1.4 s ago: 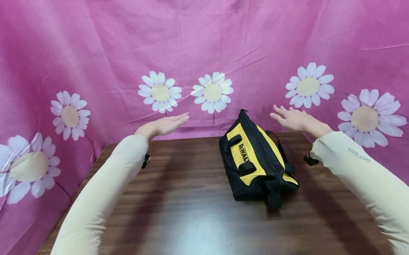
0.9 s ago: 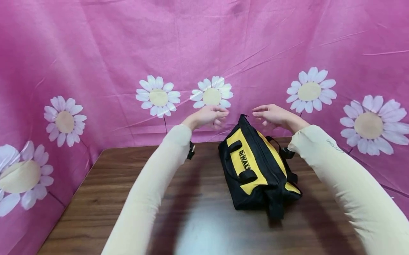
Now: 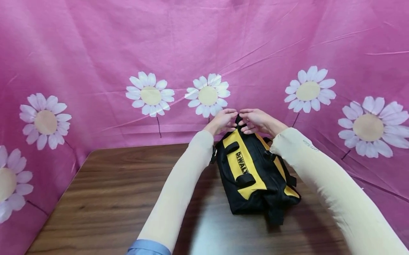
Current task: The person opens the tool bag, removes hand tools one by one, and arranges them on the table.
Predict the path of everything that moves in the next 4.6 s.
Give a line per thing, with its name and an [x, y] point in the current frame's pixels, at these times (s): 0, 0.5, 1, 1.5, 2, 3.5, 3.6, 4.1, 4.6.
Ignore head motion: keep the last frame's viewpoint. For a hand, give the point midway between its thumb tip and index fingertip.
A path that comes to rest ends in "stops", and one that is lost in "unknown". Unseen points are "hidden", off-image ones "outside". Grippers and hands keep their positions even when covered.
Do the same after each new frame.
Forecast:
right hand: [246, 112] [248, 113] [246, 115] [247, 115] [246, 117] [246, 121] stops

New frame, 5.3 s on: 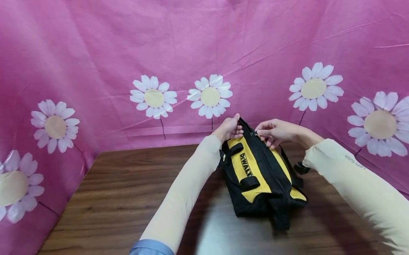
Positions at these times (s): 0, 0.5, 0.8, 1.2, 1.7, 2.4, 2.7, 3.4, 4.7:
left hand: [245, 119] [249, 116] [256, 124] [264, 141] [263, 141] [271, 160] [270, 161] [264, 152] [290, 191]
right hand: [263, 134] [272, 140] [273, 141] [274, 142] [281, 155] [288, 167] [291, 172] [309, 189] [311, 200]

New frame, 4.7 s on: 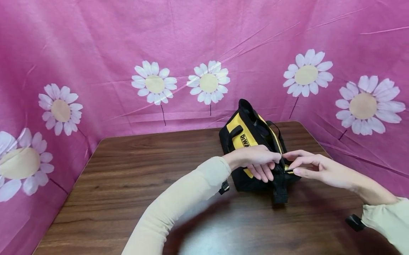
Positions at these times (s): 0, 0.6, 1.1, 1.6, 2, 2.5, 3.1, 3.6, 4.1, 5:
left hand: [281, 167] [271, 164] [274, 157] [272, 134] [268, 136] [262, 137] [262, 137] [253, 144] [250, 141] [235, 160]
right hand: [299, 173] [312, 189] [303, 162] [276, 132] [272, 135] [274, 134] [282, 131] [291, 133] [294, 138] [299, 147]

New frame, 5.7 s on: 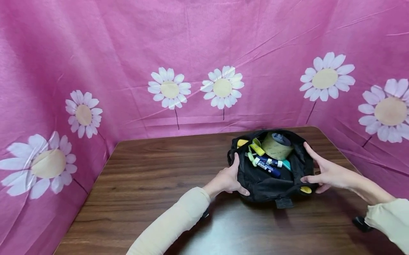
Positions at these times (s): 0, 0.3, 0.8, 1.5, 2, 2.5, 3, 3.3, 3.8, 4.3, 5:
black and yellow tool bag: [272, 166] [270, 168] [271, 163] [272, 163] [274, 159] stops
roll of clear packing tape: [277, 145] [277, 145] [277, 145] [277, 145] [277, 145] [279, 144] [278, 143] [279, 143] [281, 144] [285, 144] [287, 129]
left hand: [248, 174] [250, 175] [251, 164] [292, 114] [285, 135] [279, 140] [275, 142] [272, 142] [272, 142] [276, 139] [277, 124]
right hand: [312, 161] [308, 163] [308, 159] [307, 160] [308, 159] [310, 158] [313, 156] [317, 152] [320, 149] stops

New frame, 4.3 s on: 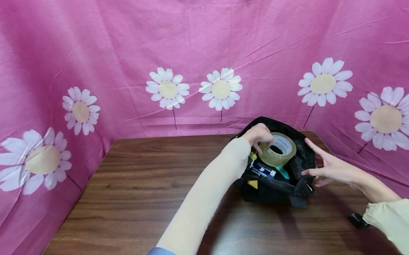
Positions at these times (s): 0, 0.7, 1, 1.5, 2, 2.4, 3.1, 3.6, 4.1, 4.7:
roll of clear packing tape: [278, 149] [278, 133] [258, 127] [213, 127] [167, 136] [139, 144] [115, 158] [111, 160] stops
left hand: [272, 142] [273, 127] [255, 120] [212, 118] [164, 128] [132, 140] [108, 160] [104, 163] [107, 161] [109, 163]

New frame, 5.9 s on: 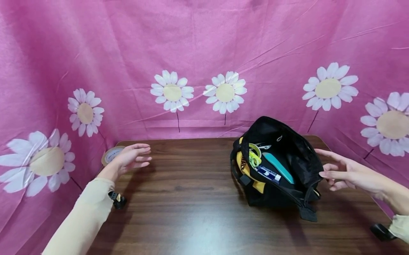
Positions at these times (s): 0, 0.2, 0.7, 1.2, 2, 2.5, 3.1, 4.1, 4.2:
left hand: [152, 149] [163, 145] [191, 135] [230, 112] [283, 79] [303, 106] [289, 144] [281, 149] [281, 150]

